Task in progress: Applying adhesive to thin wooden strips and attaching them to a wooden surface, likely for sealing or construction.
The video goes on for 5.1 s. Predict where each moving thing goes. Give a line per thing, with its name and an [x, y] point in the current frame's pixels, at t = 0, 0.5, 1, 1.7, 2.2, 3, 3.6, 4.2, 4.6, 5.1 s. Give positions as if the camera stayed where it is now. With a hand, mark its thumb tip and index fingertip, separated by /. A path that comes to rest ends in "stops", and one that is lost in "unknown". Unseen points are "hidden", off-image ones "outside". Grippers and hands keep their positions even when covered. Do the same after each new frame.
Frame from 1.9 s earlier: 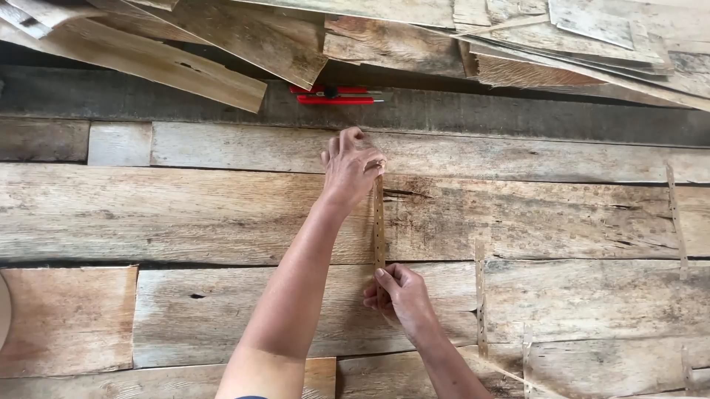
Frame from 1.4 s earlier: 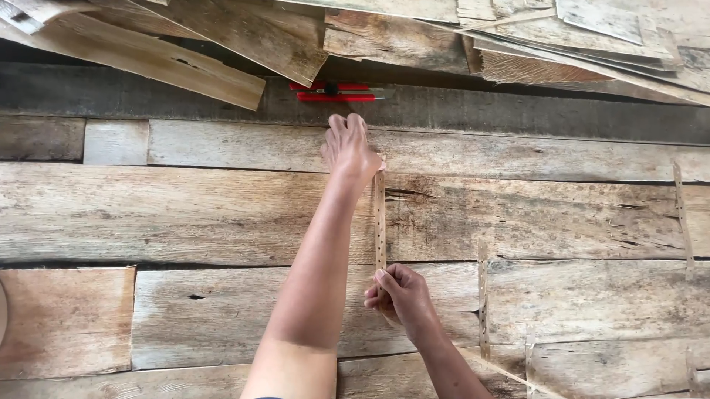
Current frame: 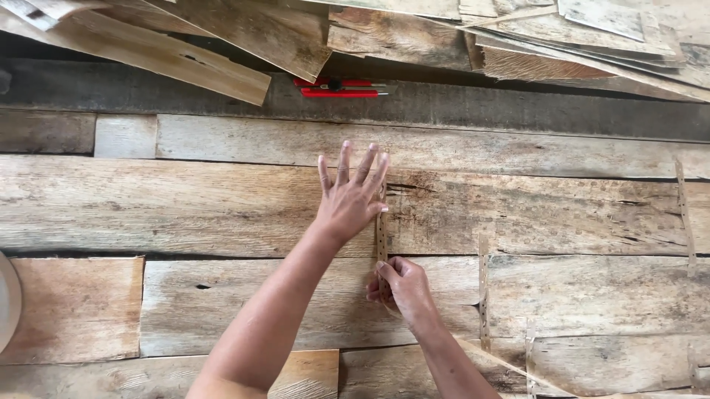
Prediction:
perforated brown paper tape strip: [383, 249] [384, 257] [387, 267] [387, 271] [388, 271] [502, 263] [544, 290] [483, 239] [485, 264] [487, 271]
left hand: [385, 201]/[384, 153] [391, 233]/[385, 190] [393, 239]/[392, 214] [396, 263]/[391, 212] [392, 270]/[393, 210] [404, 195]/[396, 165] [424, 80]/[403, 42] [433, 108]/[423, 68] [432, 95]/[420, 54] [433, 155]/[421, 118]
right hand: [380, 264]/[375, 274] [381, 266]/[379, 275] [385, 274]/[383, 286] [386, 273]/[385, 283] [386, 276]/[381, 292] [441, 162]/[437, 155] [480, 185]/[485, 174] [508, 233]/[507, 220] [513, 268]/[515, 253] [515, 269]/[515, 256]

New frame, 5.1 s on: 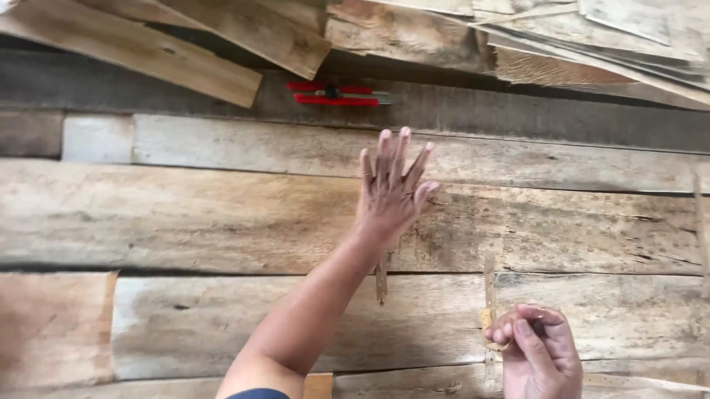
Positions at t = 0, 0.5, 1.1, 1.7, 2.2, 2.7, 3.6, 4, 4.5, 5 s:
perforated brown paper tape strip: [488, 327] [501, 334] outside outside outside outside outside outside outside outside
left hand: [432, 182]/[421, 142] [450, 257]/[453, 216] outside outside outside outside outside outside outside outside
right hand: [520, 327]/[521, 313] [530, 337]/[532, 321] outside outside outside outside outside outside outside outside

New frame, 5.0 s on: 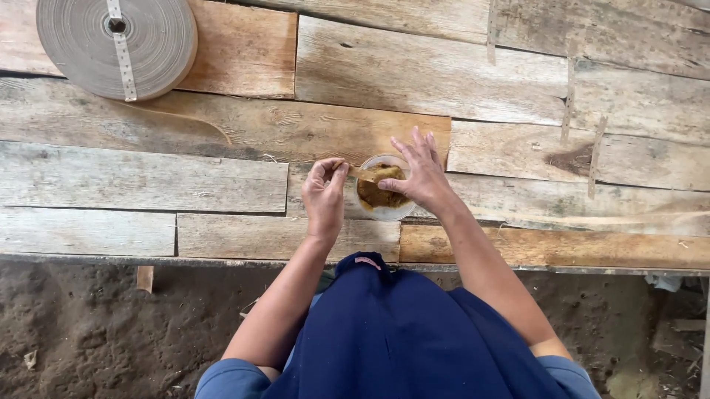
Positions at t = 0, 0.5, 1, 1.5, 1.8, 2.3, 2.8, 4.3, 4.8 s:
perforated brown paper tape strip: [372, 176] [357, 170] [478, 162] [510, 151] [478, 156] [470, 159] [474, 155] [482, 165] [480, 167]
left hand: [350, 165]/[349, 161] [306, 147]/[307, 144] [496, 128]/[503, 119] [510, 109]/[511, 107] [477, 110]/[479, 105] [468, 113]/[464, 107] [468, 105]/[463, 93] [486, 126]/[485, 110] [481, 144]/[483, 105]
right hand: [376, 189]/[392, 142] [377, 188]/[401, 144] [452, 187]/[453, 162] [511, 169]/[498, 175] [484, 172]/[474, 180] [474, 172]/[466, 181] [479, 171]/[472, 179] [484, 172]/[479, 181] [483, 174]/[481, 185]

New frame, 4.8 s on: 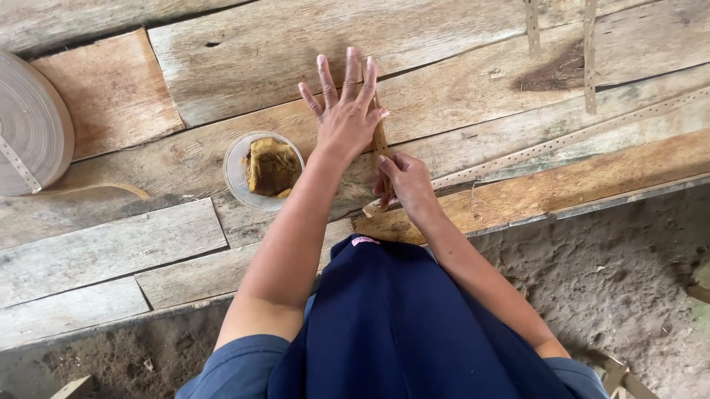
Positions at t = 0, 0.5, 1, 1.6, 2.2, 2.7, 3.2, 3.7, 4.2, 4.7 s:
perforated brown paper tape strip: [382, 146] [384, 147] [382, 156] [391, 155] [390, 155] [519, 149] [533, 149] [511, 131] [509, 157] [401, 203]
left hand: [387, 107]/[369, 58] [387, 116]/[376, 87] [388, 124]/[377, 85] [394, 135]/[389, 102] [393, 152]/[392, 99] [399, 151]/[384, 88] [397, 144]/[377, 82] [401, 145]/[370, 82] [376, 140]/[366, 90] [401, 208]/[384, 176]
right hand: [379, 160]/[377, 175] [383, 159]/[378, 170] [384, 164]/[379, 175] [386, 160]/[385, 168] [389, 160]/[384, 167] [409, 86]/[440, 51] [363, 55]/outside [361, 76]/[397, 3] [382, 175]/[394, 124] [400, 204]/[409, 172]

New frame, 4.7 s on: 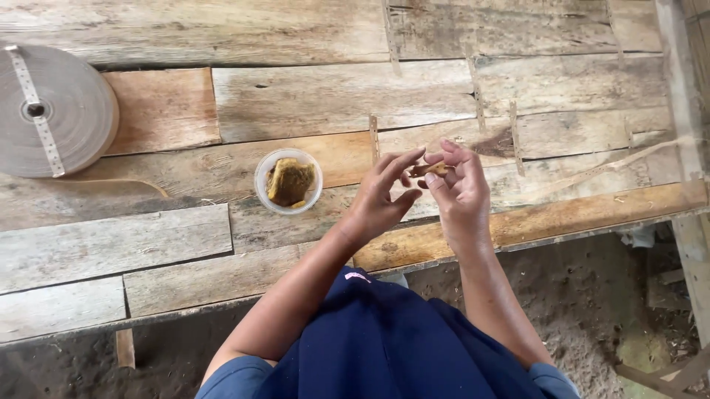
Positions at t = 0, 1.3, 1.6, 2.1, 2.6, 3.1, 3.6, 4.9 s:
perforated brown paper tape strip: [433, 170] [256, 208] [264, 263] [252, 202] [258, 199] [263, 196] [268, 198] [346, 241]
left hand: [420, 190]/[423, 148] [253, 208]/[270, 222] [255, 205]/[271, 223] [250, 208]/[263, 226] [255, 203]/[268, 225] [265, 205]/[274, 221] [267, 201]/[282, 219] [327, 279]/[340, 267]
right hand: [431, 172]/[442, 144] [291, 115]/[278, 92] [280, 223]/[239, 203] [401, 11]/outside [288, 169]/[265, 162] [299, 68]/[292, 66] [302, 199]/[260, 179] [347, 141]/[333, 132]

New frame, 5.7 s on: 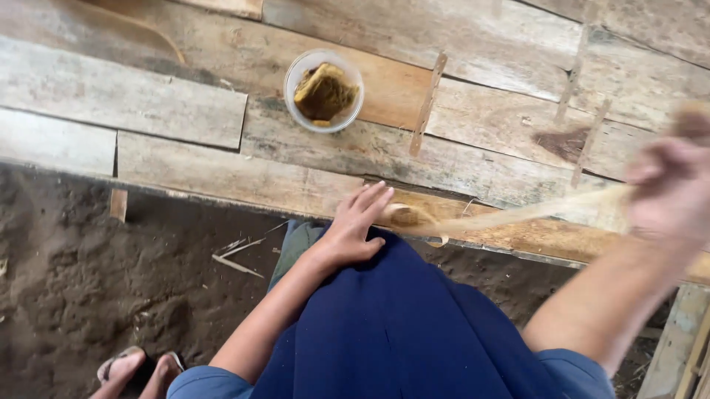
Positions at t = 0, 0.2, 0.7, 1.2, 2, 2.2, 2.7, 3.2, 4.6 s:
perforated brown paper tape strip: [510, 215] [565, 226] [415, 226] [390, 223] [395, 219] [395, 220] [388, 220] [405, 226] [391, 220]
left hand: [378, 242]/[391, 191] [354, 209]/[368, 182] [349, 220]/[362, 203] [367, 239]/[378, 224] [388, 230]/[378, 204] [390, 231]/[383, 204] [389, 228]/[383, 202] [391, 227]/[388, 203] [388, 215]/[371, 178]
right hand: [676, 134]/[698, 109] [693, 166]/[694, 154] [385, 198]/[386, 191] [381, 204]/[381, 198] [391, 211]/[401, 209] [394, 208]/[399, 206] [388, 203]/[394, 206] [392, 195]/[406, 187] [392, 225]/[394, 195]

